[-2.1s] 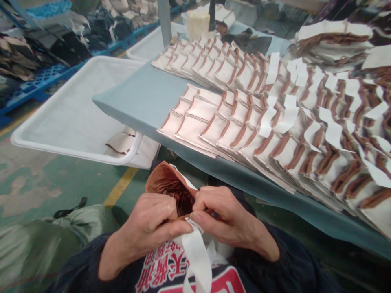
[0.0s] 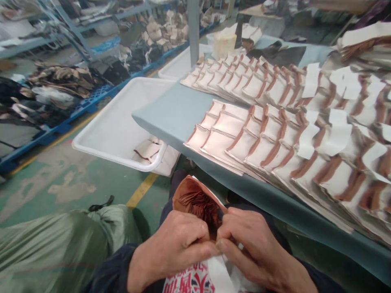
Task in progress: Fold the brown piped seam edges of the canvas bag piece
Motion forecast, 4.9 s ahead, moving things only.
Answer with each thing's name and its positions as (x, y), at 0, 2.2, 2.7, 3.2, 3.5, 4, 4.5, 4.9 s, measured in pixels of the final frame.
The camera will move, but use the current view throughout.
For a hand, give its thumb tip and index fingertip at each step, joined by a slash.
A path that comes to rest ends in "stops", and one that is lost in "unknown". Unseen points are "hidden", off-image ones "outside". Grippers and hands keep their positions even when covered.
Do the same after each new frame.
cream canvas bag piece with brown lining and white label: (200, 216) (150, 147) stops
cream canvas bag piece with brown lining: (217, 130) (217, 130) (218, 126) (197, 147) (167, 177) (235, 189) (223, 197) (225, 204)

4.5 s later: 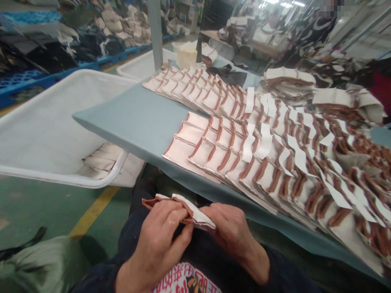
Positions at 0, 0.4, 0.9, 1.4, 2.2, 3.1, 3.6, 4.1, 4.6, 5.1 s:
cream canvas bag piece with brown lining: (185, 210) (182, 215) (177, 218) (177, 219) (176, 215) (176, 216) (175, 220) (175, 225) (173, 217) (172, 214)
left hand: (186, 217)/(192, 221) (184, 241)/(183, 255) (178, 227)/(182, 238) (176, 234)/(180, 247) (183, 233)/(191, 251) (192, 238)/(193, 256) (190, 241)/(186, 253) (183, 224)/(175, 252) (184, 239)/(184, 257) (176, 242)/(166, 262)
right hand: (201, 223)/(199, 218) (203, 236)/(205, 229) (193, 233)/(195, 239) (182, 241)/(192, 241) (194, 230)/(195, 234) (199, 240)/(201, 244) (195, 237)/(198, 245) (191, 239)/(194, 245) (193, 236)/(191, 238) (188, 244)/(187, 253)

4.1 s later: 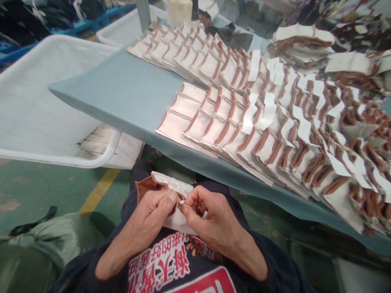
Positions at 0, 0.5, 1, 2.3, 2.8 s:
cream canvas bag piece with brown lining: (172, 199) (168, 193) (169, 189) (173, 195) (172, 194)
left hand: (176, 194)/(169, 219) (177, 207)/(178, 223) (169, 211)/(160, 228) (180, 206)/(184, 223) (180, 211)/(178, 229)
right hand: (185, 207)/(188, 212) (187, 205)/(185, 207) (183, 213)/(181, 219) (187, 204)/(191, 209) (188, 207)/(190, 208)

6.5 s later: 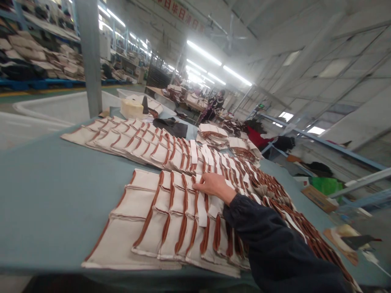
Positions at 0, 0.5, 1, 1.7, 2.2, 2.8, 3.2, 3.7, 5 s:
white label strip: (201, 203) (200, 203) outside outside outside outside outside outside outside
right hand: (196, 184)/(202, 183) (199, 177)/(203, 185) outside outside outside outside outside outside outside

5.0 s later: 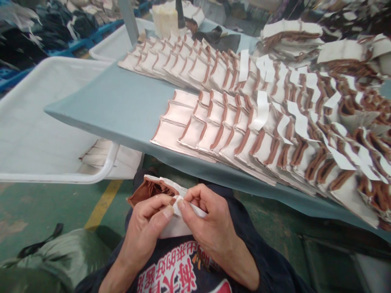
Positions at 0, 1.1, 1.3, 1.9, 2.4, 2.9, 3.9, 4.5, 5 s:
cream canvas bag piece with brown lining: (166, 207) (182, 204) (185, 203) (178, 226) (180, 215) (182, 211) (180, 217) (192, 221) (192, 224)
white label strip: (185, 208) (197, 212) (199, 213) (191, 243) (189, 244) (190, 239) (190, 263) (152, 230) (150, 243)

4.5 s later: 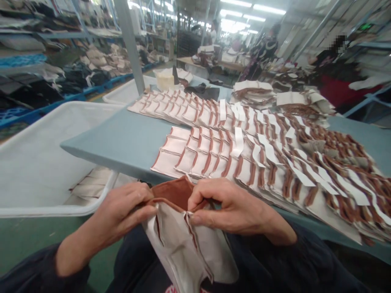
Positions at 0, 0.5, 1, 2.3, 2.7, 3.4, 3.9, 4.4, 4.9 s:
cream canvas bag piece with brown lining: (188, 232) (188, 232) (181, 235) (184, 230) (174, 231) (179, 230) (179, 232) (179, 229) (177, 225)
white label strip: (156, 240) (155, 250) (154, 262) (158, 266) (146, 264) hidden hidden hidden hidden
left hand: (154, 203)/(152, 208) (182, 214)/(180, 222) (180, 219)/(175, 227) (176, 201)/(171, 217) (167, 210)/(166, 224) (167, 215)/(176, 219) (168, 223)/(180, 219) (172, 219)/(166, 234) (177, 223)/(168, 237)
right hand: (186, 220)/(193, 219) (183, 216)/(190, 213) (178, 222)/(184, 214) (174, 215)/(184, 203) (172, 219)/(178, 213) (180, 220)/(185, 218) (180, 225)/(184, 222) (187, 222)/(185, 227) (186, 225)/(181, 232)

